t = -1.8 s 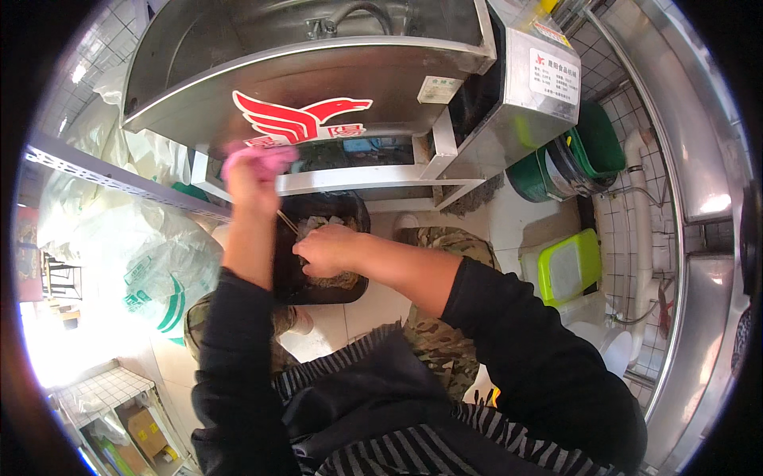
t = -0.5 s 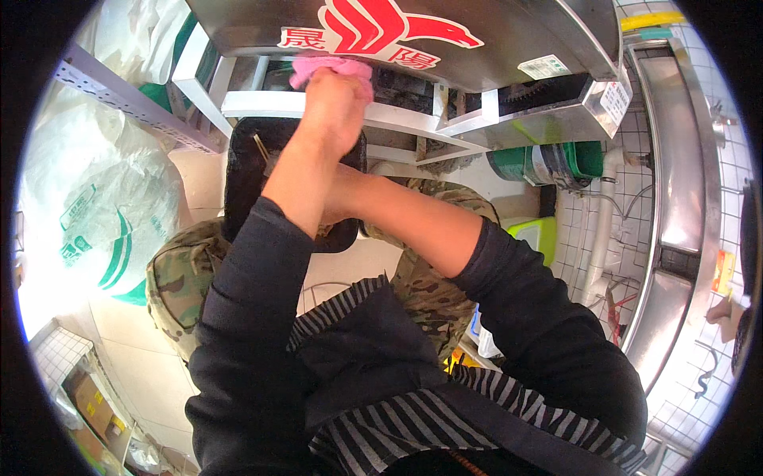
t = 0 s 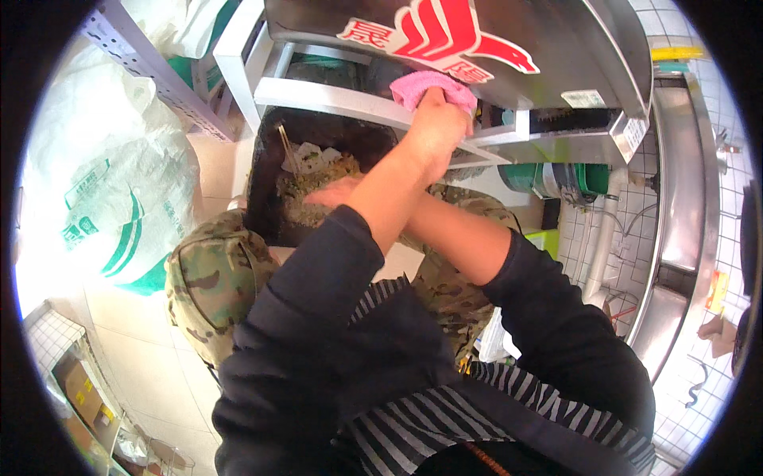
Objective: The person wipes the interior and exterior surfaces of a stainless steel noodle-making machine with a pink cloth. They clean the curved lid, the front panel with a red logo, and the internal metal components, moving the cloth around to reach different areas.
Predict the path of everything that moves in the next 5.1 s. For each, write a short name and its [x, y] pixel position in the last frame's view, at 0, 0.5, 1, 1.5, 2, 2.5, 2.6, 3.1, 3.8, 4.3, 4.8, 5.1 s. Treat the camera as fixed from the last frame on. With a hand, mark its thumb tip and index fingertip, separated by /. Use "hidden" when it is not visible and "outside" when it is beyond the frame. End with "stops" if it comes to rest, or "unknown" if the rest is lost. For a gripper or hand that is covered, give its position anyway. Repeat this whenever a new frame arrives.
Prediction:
pink cloth: [432, 90] [375, 65] [439, 96] [430, 92] [423, 88] [406, 77] [404, 72] outside [223, 2] [227, 0] [229, 14] [165, 2]
left hand: [466, 123]/[463, 102] [375, 65]/[388, 58] [400, 89]/[424, 63] [398, 85]/[427, 58] [391, 80]/[415, 53] [376, 57]/[396, 39] [366, 48]/[381, 33] outside [298, 41]/[274, 6] [259, 37]/outside [251, 31]/[255, 24] [194, 25]/outside
right hand: [322, 231]/[305, 200] [315, 219]/[303, 200] [327, 226]/[313, 215] [337, 227]/[322, 220] [338, 214]/[331, 211] [327, 217]/[324, 200] [329, 214]/[328, 197] [328, 212]/[328, 196] [330, 210]/[314, 180] [309, 208]/[299, 186] [309, 212]/[308, 194] [313, 213]/[312, 199]

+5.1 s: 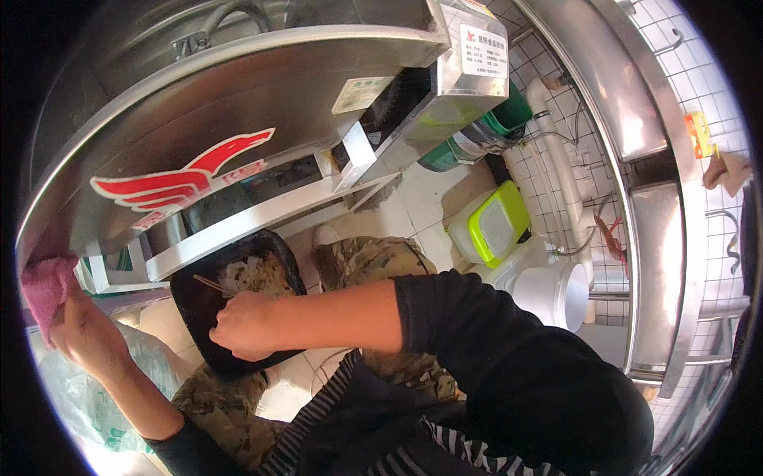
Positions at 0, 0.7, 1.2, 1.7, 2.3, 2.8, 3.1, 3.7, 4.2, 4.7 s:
pink cloth: [48, 292] [57, 292] [89, 264] [96, 259] [102, 246] [78, 253] [95, 246] [75, 234] [55, 237] [30, 216]
left hand: [72, 290]/[63, 266] [80, 284]/[71, 266] [107, 271]/[105, 257] [111, 267]/[112, 254] [136, 266]/[127, 245] [102, 281]/[79, 246] [116, 270]/[112, 261] [106, 278]/[78, 244] [96, 290]/[48, 242] [72, 284]/[35, 240]
right hand: [245, 348]/[240, 334] [258, 355]/[240, 341] [259, 357]/[238, 339] [250, 354]/[232, 336] [247, 354]/[229, 332] [242, 350]/[222, 331] [241, 351]/[218, 332] [225, 344]/[201, 323] [226, 347]/[204, 329] [227, 348]/[206, 330]

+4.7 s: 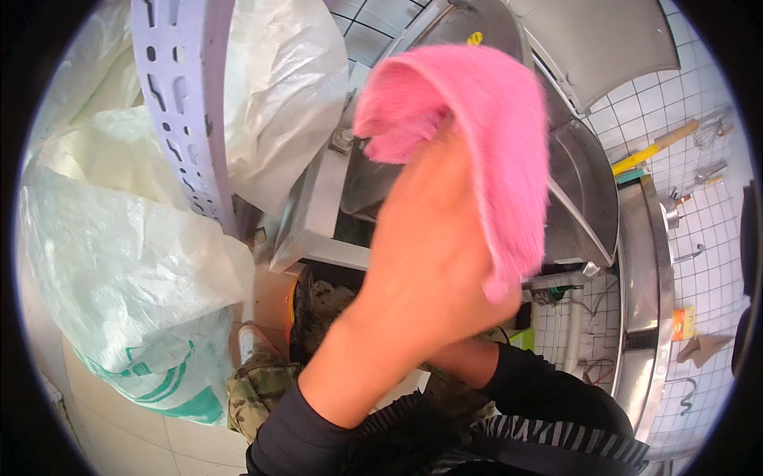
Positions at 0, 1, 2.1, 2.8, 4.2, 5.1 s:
pink cloth: [471, 137] [409, 176] [402, 180] [489, 265] [392, 187] [498, 157]
left hand: [476, 243]/[503, 182] [475, 181]/[433, 117] [446, 151]/[383, 87] [484, 290]/[485, 250] [439, 188]/[371, 126] [503, 192]/[484, 143]
right hand: [347, 355]/[328, 329] [354, 363]/[334, 336] [386, 366]/[365, 339] [371, 358]/[351, 331] [376, 367]/[359, 342] [369, 360]/[363, 341]

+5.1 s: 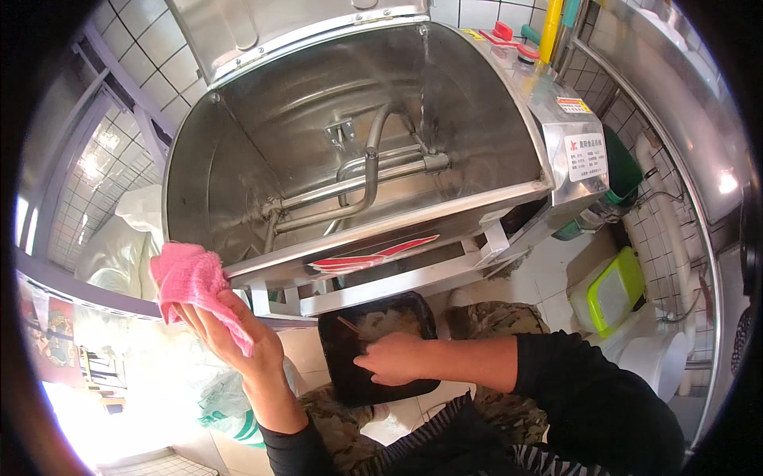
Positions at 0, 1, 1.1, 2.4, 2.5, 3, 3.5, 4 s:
pink cloth: [194, 284] [259, 169] [261, 170] [273, 164] [290, 169] [271, 161] [277, 139] [319, 91]
left hand: [219, 290]/[203, 267] [254, 204]/[255, 183] [259, 205]/[256, 187] [288, 179]/[282, 174] [309, 182]/[300, 177] [284, 170]/[278, 168] [280, 149]/[279, 144] [319, 118]/[330, 91]
right hand: [379, 379]/[373, 363] [371, 387]/[367, 384] [373, 388]/[369, 384] [360, 384]/[359, 378] [358, 382]/[357, 374] [345, 377]/[342, 364] [345, 381]/[351, 377] [352, 375]/[352, 372]

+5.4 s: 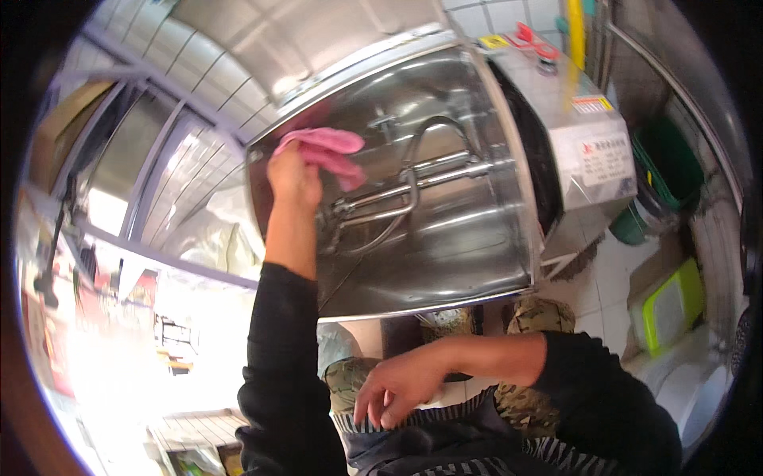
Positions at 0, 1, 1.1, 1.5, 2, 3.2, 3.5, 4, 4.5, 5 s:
right hand: [395, 424]/[363, 418] outside outside outside outside outside outside outside outside outside

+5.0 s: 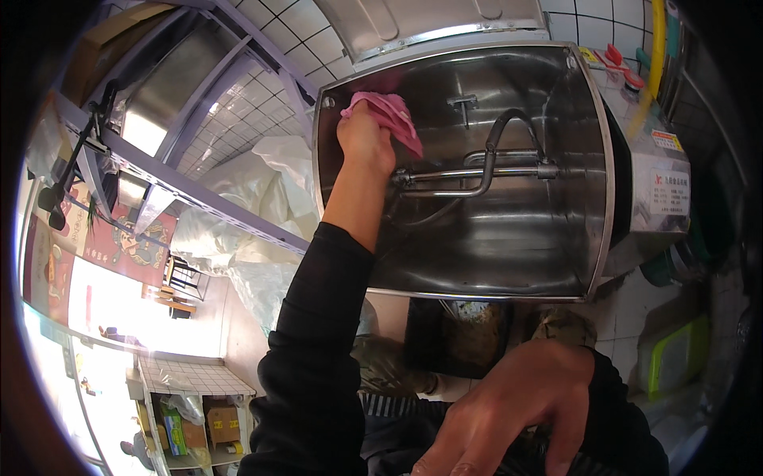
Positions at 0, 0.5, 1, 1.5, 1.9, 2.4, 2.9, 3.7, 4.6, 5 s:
pink cloth: [386, 117] [386, 117] [386, 116] [385, 118] [388, 116] [387, 115] [388, 116] [385, 115] [385, 118] [437, 113]
left hand: [362, 98]/[369, 95] [362, 98]/[368, 95] [361, 98]/[367, 95] [360, 100]/[366, 96] [357, 99]/[364, 95] [356, 99]/[365, 95] [357, 99]/[365, 95] [357, 100]/[363, 97] [378, 96]/[383, 88] [417, 101]/[414, 94]
right hand: outside outside [579, 473]/outside [581, 462]/outside [579, 458]/outside [575, 456]/outside [573, 458]/outside [575, 459]/outside [421, 403]/[376, 401] [416, 408]/[378, 396]

